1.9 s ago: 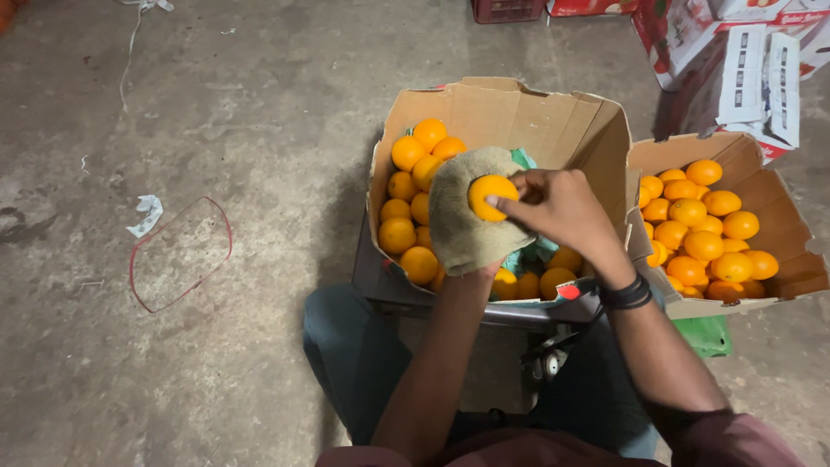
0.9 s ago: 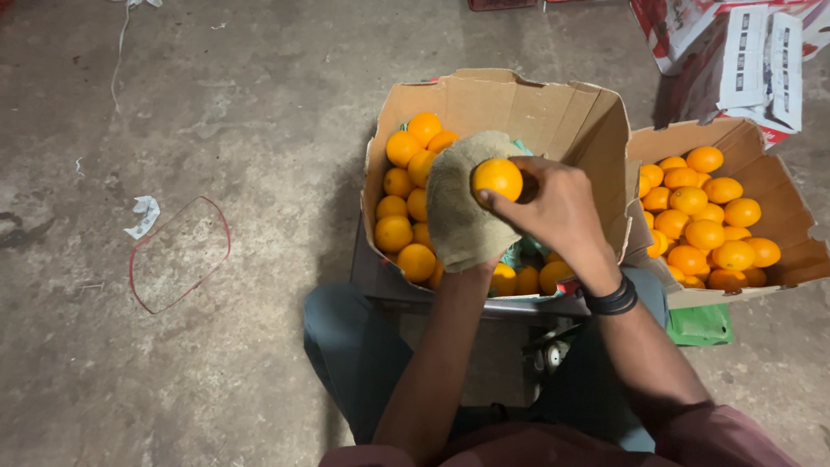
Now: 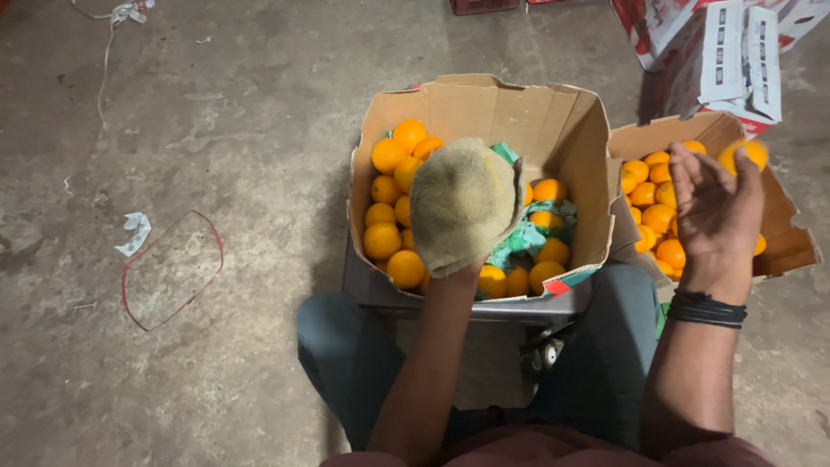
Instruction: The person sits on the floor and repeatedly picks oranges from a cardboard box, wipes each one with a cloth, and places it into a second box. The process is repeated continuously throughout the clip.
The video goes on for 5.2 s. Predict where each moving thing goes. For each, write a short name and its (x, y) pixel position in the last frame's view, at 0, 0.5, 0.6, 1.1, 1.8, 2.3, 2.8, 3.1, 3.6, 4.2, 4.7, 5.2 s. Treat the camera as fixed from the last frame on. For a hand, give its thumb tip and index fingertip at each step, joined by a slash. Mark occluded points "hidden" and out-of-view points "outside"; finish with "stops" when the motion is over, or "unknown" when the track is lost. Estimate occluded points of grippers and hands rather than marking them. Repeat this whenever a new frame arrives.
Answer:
beige wiping cloth: (463, 205) (431, 207) (406, 208) (335, 209) (452, 203) (457, 203) (459, 213) (449, 214) (451, 219) (437, 218) (439, 216) (445, 215)
orange: (743, 158) (683, 155) stops
orange: (409, 174) (407, 174) (407, 174) (405, 173) (473, 183) (469, 206) (470, 206) (465, 203) (457, 214) (450, 212) (457, 203) (463, 199)
left hand: (432, 186)/(460, 162) (399, 195)/(426, 163) (372, 193)/(399, 156) (291, 188)/(320, 140) (403, 199)/(433, 168) (426, 194)/(460, 166) (429, 187)/(477, 171) (426, 191)/(457, 167) (417, 200)/(449, 179) (414, 202)/(438, 180) (417, 200)/(440, 178) (421, 201)/(444, 179)
right hand: (744, 145)/(702, 143) (540, 129)/(527, 111) (502, 141)/(488, 120) (425, 191)/(396, 161) (488, 201)/(484, 150) (479, 203)/(481, 174) (485, 191)/(479, 187) (474, 219)/(470, 184) (471, 221)/(465, 188) (455, 224)/(457, 193) (462, 224)/(462, 183) (469, 209)/(472, 174)

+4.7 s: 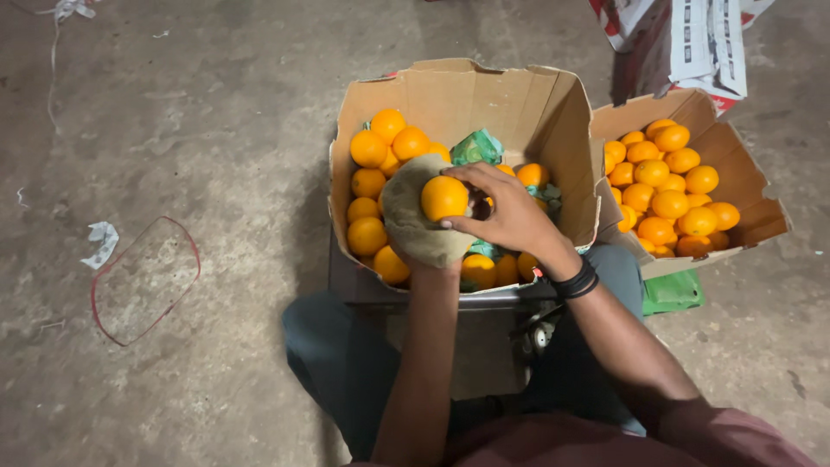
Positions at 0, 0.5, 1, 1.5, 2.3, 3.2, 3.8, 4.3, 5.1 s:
orange: (445, 198) (451, 195) (450, 185) (445, 188) (466, 197) (446, 200) (458, 194) (454, 194) (447, 195)
left hand: (403, 197)/(425, 174) (407, 198)/(429, 175) (409, 189)/(432, 164) (409, 185)/(433, 159) (417, 192)/(438, 167) (416, 188)/(438, 164) (421, 188)/(442, 164) (423, 192)/(443, 167) (425, 195)/(441, 170)
right hand: (450, 220)/(449, 179) (457, 205)/(458, 169) (462, 193)/(460, 162) (461, 189)/(459, 168) (456, 221)/(455, 174) (456, 199)/(451, 174) (455, 215)/(460, 171) (456, 204)/(452, 166) (451, 221)/(453, 172)

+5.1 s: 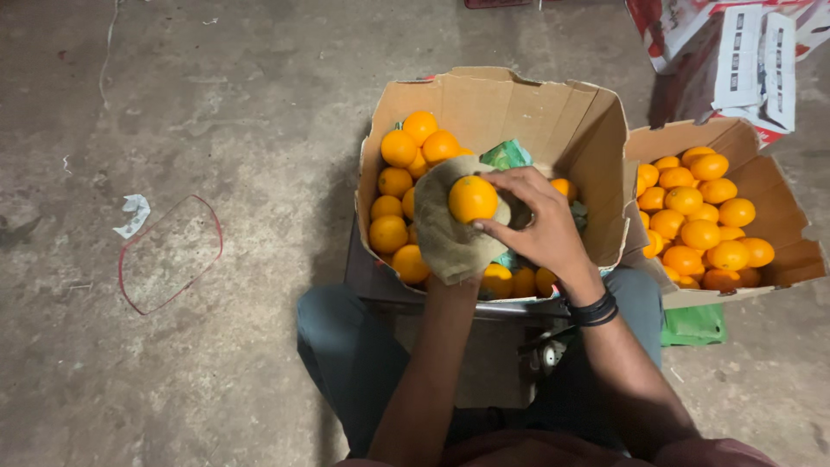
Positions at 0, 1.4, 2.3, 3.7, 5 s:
beige wiping cloth: (456, 221) (464, 215) (460, 193) (459, 199) (465, 195)
orange: (472, 200) (474, 222) (491, 176) (483, 185) (474, 206)
left hand: (449, 198)/(467, 174) (445, 201)/(465, 172) (454, 166)/(477, 146) (446, 170)/(468, 149) (444, 174)/(464, 150)
right hand: (474, 227)/(481, 178) (483, 234)/(474, 190) (496, 191)/(512, 155) (479, 204)/(483, 162) (481, 215)/(469, 173)

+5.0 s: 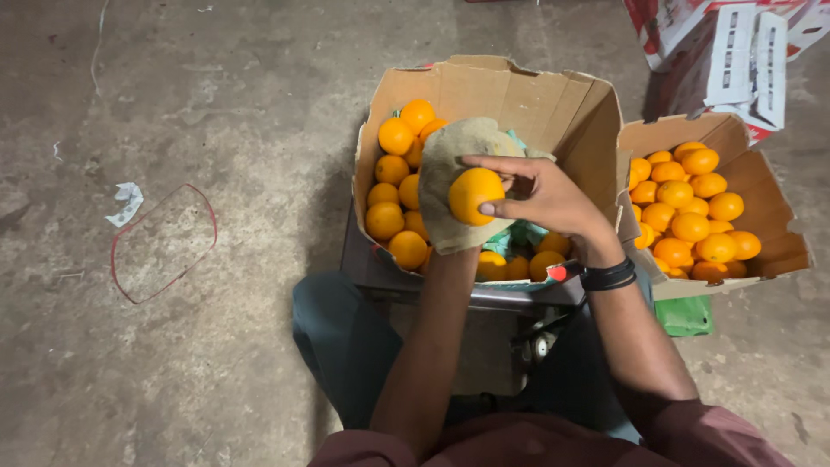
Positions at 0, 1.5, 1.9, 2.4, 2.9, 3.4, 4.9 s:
orange: (476, 196) (478, 171) (481, 171) (588, 138) (654, 179) (724, 223) (724, 223)
orange: (418, 115) (418, 115) (418, 115) (418, 115) (418, 115) (418, 119) (474, 172)
right hand: (485, 200)/(473, 160) (473, 194)/(487, 153) (476, 196)/(484, 149) (571, 154)/(610, 120) (572, 124)/(582, 91) (425, 131)/(399, 123) (497, 171)/(493, 131)

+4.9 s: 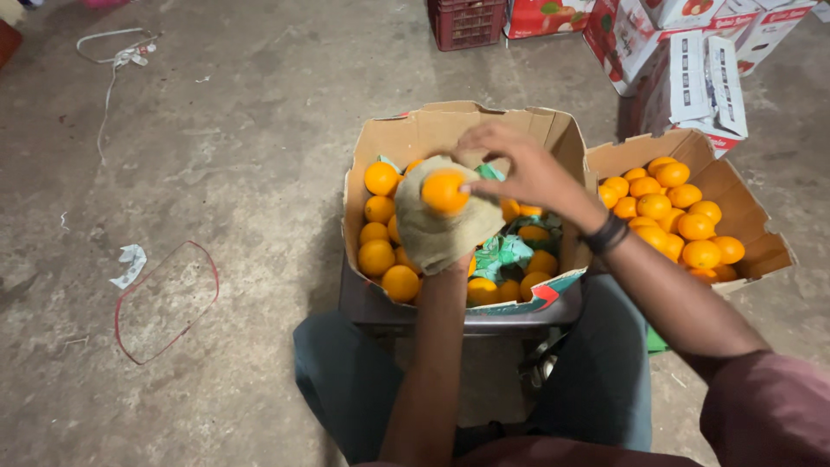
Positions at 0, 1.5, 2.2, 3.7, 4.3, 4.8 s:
orange: (445, 192) (460, 190) (455, 200) (465, 190) stops
right hand: (468, 190)/(461, 154) (454, 210)/(459, 174) (460, 208)/(459, 187) (464, 193)/(468, 160) (452, 217)/(455, 172) (457, 204)/(462, 171)

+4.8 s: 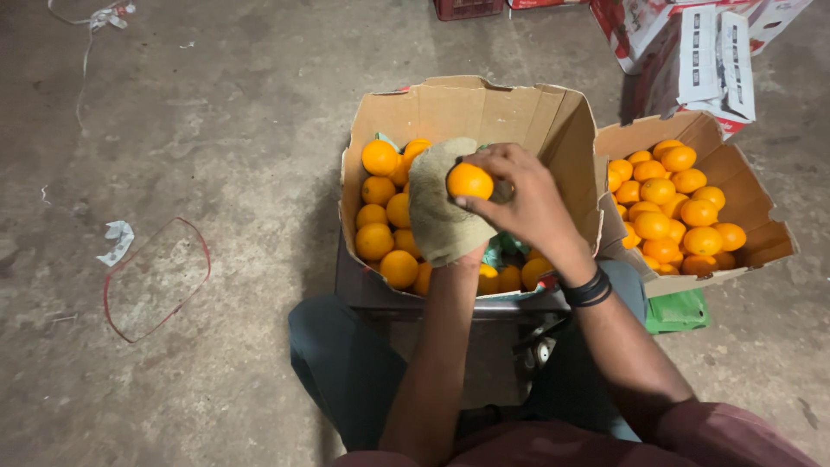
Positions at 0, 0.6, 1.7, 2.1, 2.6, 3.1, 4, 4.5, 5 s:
orange: (469, 183) (465, 178) (465, 185) (457, 195) (464, 203) (451, 198) (465, 187) (458, 191) (468, 196)
left hand: (439, 179)/(457, 157) (442, 178)/(461, 156) (441, 181)/(454, 158) (437, 178)/(469, 159) (451, 179)/(471, 159) (441, 176)/(464, 156) (446, 177)/(473, 161) (436, 179)/(461, 157) (444, 182)/(464, 164)
right hand: (461, 197)/(467, 161) (462, 184)/(469, 147) (457, 204)/(462, 160) (468, 198)/(456, 166) (469, 201)/(457, 169) (456, 210)/(441, 166) (463, 172)/(480, 184) (452, 192)/(462, 177) (460, 198)/(472, 173)

